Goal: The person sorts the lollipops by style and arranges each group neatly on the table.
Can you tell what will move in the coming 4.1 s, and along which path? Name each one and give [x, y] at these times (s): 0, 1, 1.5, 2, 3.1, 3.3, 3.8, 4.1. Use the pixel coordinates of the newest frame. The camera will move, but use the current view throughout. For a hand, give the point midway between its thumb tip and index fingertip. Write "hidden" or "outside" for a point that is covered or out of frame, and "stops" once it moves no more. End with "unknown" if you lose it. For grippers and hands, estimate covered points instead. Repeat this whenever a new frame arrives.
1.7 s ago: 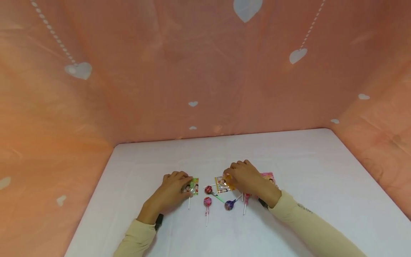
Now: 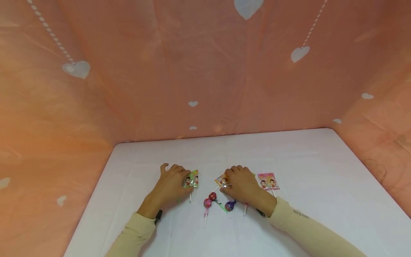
green flat-wrapped lollipop: [192, 179] [186, 160] [186, 160] [184, 162] stops
orange flat-wrapped lollipop: [223, 181] [223, 182] [223, 181] [223, 180] [225, 177] [225, 177] [226, 172] [226, 169]
left hand: [189, 181] [182, 161] [182, 159] [182, 161] stops
right hand: [221, 182] [221, 183] [221, 183] [222, 180] [225, 178] [225, 178] [225, 173] [223, 170]

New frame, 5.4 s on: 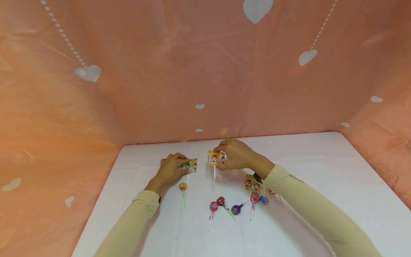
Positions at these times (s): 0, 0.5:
orange flat-wrapped lollipop: [216, 158] [208, 164]
right hand: [213, 159] [205, 165]

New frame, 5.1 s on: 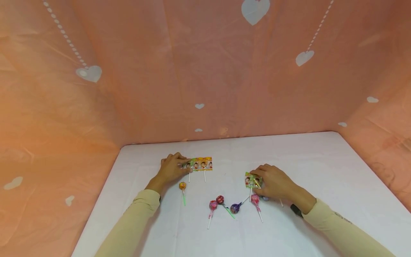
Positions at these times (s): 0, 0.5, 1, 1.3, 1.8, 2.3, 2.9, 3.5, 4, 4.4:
green flat-wrapped lollipop: [253, 181] [250, 179] [247, 176] [246, 172] [251, 170] [246, 166] [235, 161] [224, 163] [221, 163] [219, 164]
right hand: [250, 183] [247, 180] [244, 177] [243, 174] [248, 171] [244, 167] [231, 163] [221, 163] [219, 165] [217, 164]

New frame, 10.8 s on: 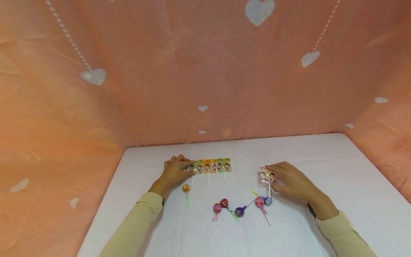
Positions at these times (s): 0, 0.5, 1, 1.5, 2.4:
pink flat-wrapped lollipop: [268, 176] [260, 172] [254, 168] [249, 164] [238, 164]
right hand: [267, 176] [259, 172] [253, 169] [247, 165] [236, 165]

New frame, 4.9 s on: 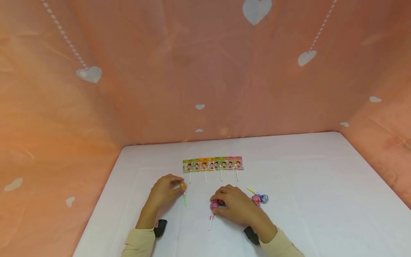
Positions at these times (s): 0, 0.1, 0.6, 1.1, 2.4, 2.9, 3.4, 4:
pink round lollipop with white stick: [214, 206] [214, 206] [215, 205] [215, 205] [215, 205] [211, 196] [198, 189] [194, 187]
right hand: [209, 207] [210, 207] [210, 206] [211, 205] [212, 206] [207, 199] [195, 190] [190, 187]

